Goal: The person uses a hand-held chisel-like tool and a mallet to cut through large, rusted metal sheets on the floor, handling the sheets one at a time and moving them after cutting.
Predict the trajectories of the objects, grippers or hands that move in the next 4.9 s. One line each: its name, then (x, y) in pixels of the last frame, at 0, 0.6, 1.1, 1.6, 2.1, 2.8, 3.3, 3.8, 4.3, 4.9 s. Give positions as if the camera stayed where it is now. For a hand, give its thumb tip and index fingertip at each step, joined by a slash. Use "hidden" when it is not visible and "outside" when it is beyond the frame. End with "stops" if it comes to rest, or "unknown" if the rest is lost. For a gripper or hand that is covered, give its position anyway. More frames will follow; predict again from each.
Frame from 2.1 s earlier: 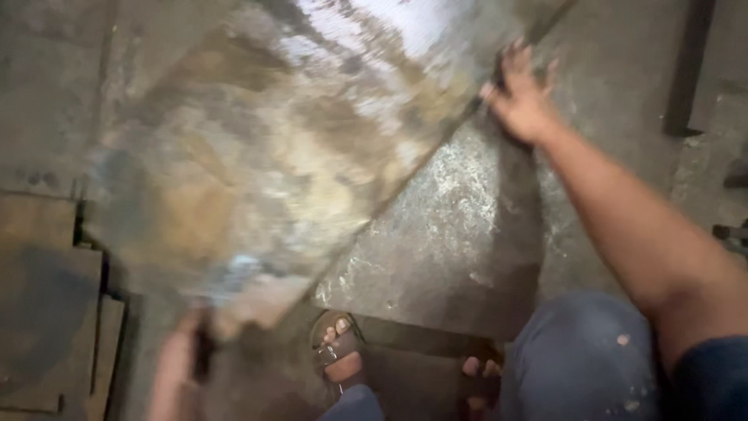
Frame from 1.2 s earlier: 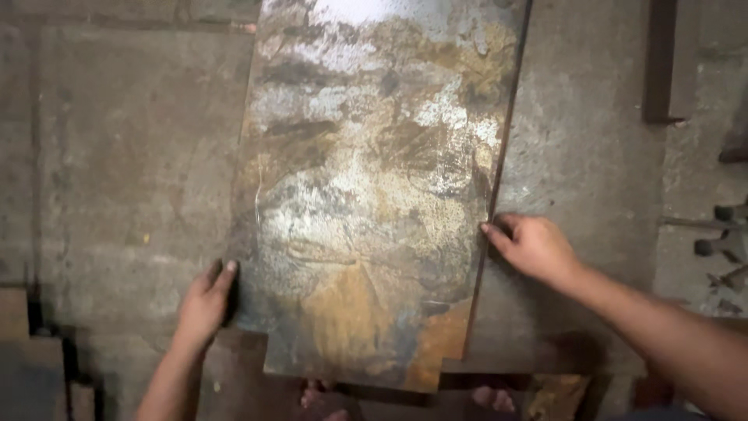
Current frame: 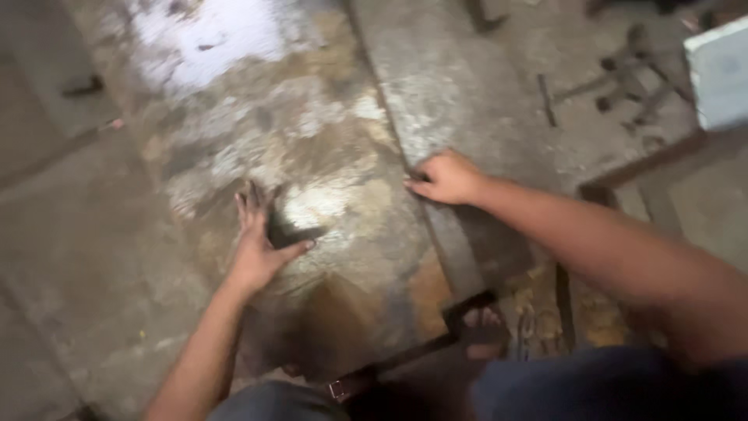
large rusted metal sheet with notched corners: (286, 164) (312, 142) (312, 142) (312, 142) (312, 142) (312, 142) (290, 169) (307, 178) (328, 162) (255, 80)
curved flat steel bar tool with handle: (565, 306) (565, 306) (552, 293) (548, 306) (623, 290) hidden hidden outside (549, 245) (400, 75)
left hand: (310, 248)/(273, 188) (341, 258)/(297, 181) (295, 223)/(287, 167) (330, 258)/(283, 181) (289, 171)/(255, 152) (266, 171)/(228, 142) (181, 232)/(175, 227) (196, 231)/(130, 223) (194, 241)/(125, 227) (239, 206)/(160, 137)
right hand: (404, 183)/(425, 180) (600, 294)/(616, 287) (568, 355)/(599, 348) (545, 357)/(555, 371) (596, 361)/(620, 368) (682, 378)/(719, 420) outside outside outside (445, 144)/(469, 160)

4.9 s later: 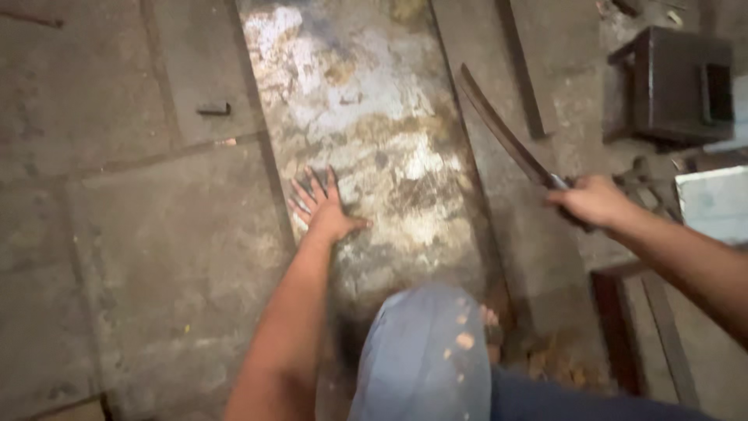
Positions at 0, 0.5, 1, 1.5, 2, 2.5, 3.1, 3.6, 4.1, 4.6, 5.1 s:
curved flat steel bar tool with handle: (514, 146) (405, 11) (384, 1) (384, 1) (384, 1) (384, 1) outside (506, 27) (504, 42) (507, 91) outside
left hand: (370, 224)/(323, 163) (374, 206)/(335, 139) (369, 189)/(338, 145) outside (407, 8)/outside outside outside outside outside outside outside
right hand: (550, 199)/(566, 213) (429, 33)/(444, 21) (459, 50)/(475, 29) (461, 50)/(475, 31) (460, 67)/(471, 55) (456, 45)/(473, 31) (410, 28)/(416, 48) (530, 80)/(531, 100) (538, 93)/(533, 110) (537, 135)/(537, 139) outside

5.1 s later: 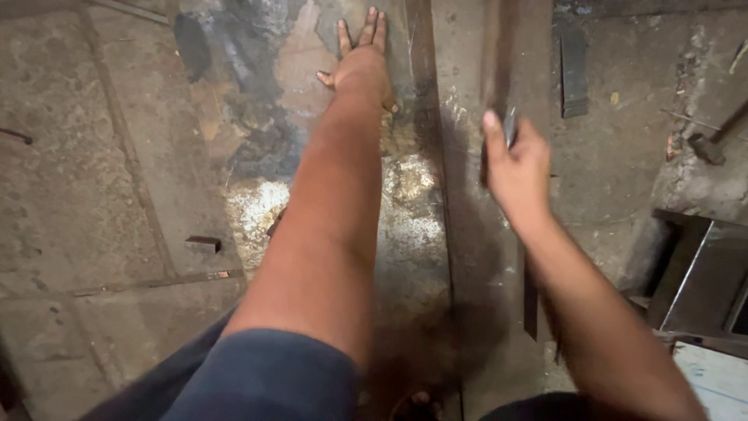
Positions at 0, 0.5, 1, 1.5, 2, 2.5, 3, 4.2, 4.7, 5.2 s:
curved flat steel bar tool with handle: (499, 64) (553, 73) (521, 76) (566, 102) (549, 162) (512, 204) (455, 210) (511, 277) (629, 366) (491, 228)
left hand: (395, 112)/(383, 13) (393, 103)/(383, 11) (397, 102)/(389, 18) (385, 158)/(383, 85) (389, 196)/(384, 117) (384, 233)/(390, 158) (388, 258)/(387, 184) (386, 286)/(387, 217) (393, 265)/(390, 186) (389, 240)/(367, 153)
right hand: (482, 127)/(498, 142) (525, 112)/(523, 132) (494, 133)/(498, 141) (518, 162)/(523, 174) (523, 221)/(531, 225) (487, 271)/(493, 265) (469, 267)/(481, 272) (495, 324)/(505, 330) (572, 367)/(581, 359) (472, 287)/(480, 288)

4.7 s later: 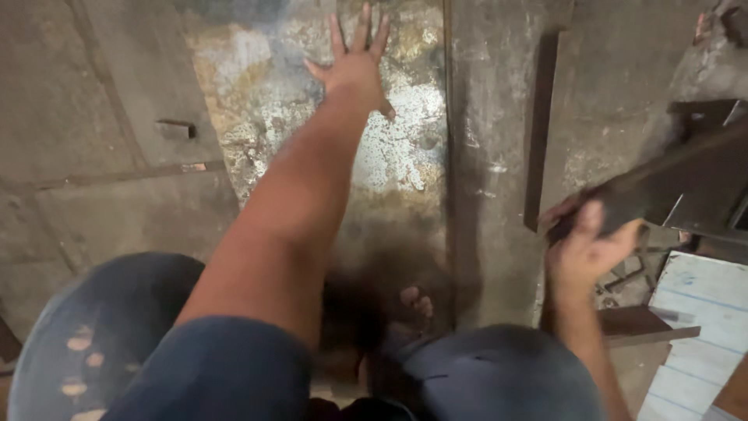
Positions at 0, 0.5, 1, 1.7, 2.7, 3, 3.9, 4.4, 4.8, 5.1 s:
curved flat steel bar tool with handle: (660, 181) (507, 59) outside outside outside outside outside (422, 118) (387, 172) (420, 207)
left hand: (388, 119)/(388, 16) (384, 92)/outside (386, 85)/outside (406, 7)/outside (394, 0)/outside (382, 2)/outside (390, 2)/outside (391, 3)/outside (397, 10)/outside (399, 16)/outside
right hand: (589, 201)/(598, 197) (479, 136)/(486, 141) (486, 67)/(501, 73) (591, 26)/(574, 49) outside outside outside (401, 196)/(403, 201) (399, 245)/(398, 251) (427, 253)/(428, 270)

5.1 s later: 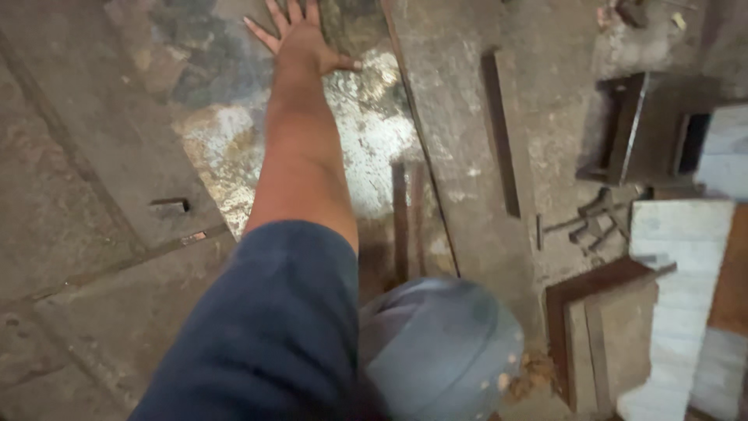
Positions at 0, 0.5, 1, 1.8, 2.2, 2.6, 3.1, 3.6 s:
curved flat steel bar tool with handle: (416, 222) (508, 141) outside (557, 158) (482, 110) (495, 139) (427, 109) (429, 66)
left hand: (358, 69)/outside (355, 140)/(316, 110) (358, 139)/(318, 109) (363, 177)/(328, 151) (347, 185)/(325, 157) (335, 184)/(308, 161) stops
right hand: (434, 261)/(439, 275) (481, 229)/(490, 251) (471, 89)/(475, 94) (529, 205)/(524, 213) (456, 157)/(468, 161) (471, 211)/(476, 222) (420, 170)/(420, 182) (427, 92)/(436, 85)

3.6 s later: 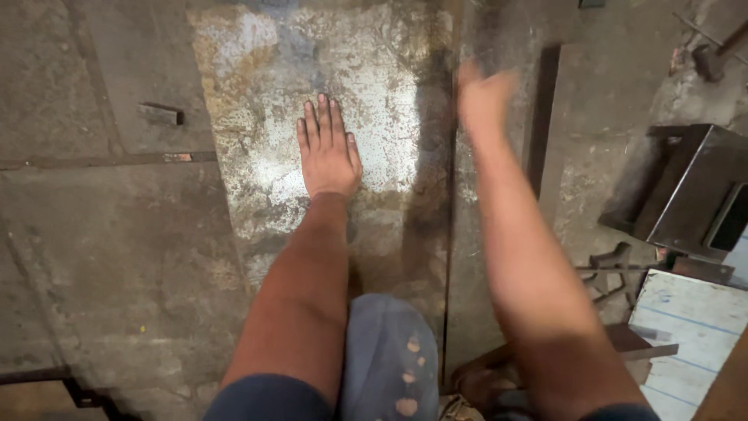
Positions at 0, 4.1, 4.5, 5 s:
curved flat steel bar tool with handle: (497, 29) (520, 133) (389, 244) (402, 278)
left hand: (349, 135)/(331, 99) (341, 188)/(327, 152) (342, 188)/(331, 152) (355, 197)/(336, 160)
right hand: (485, 58)/(496, 57) (485, 155)/(520, 153) (416, 271)/(424, 258) (409, 330)/(422, 334)

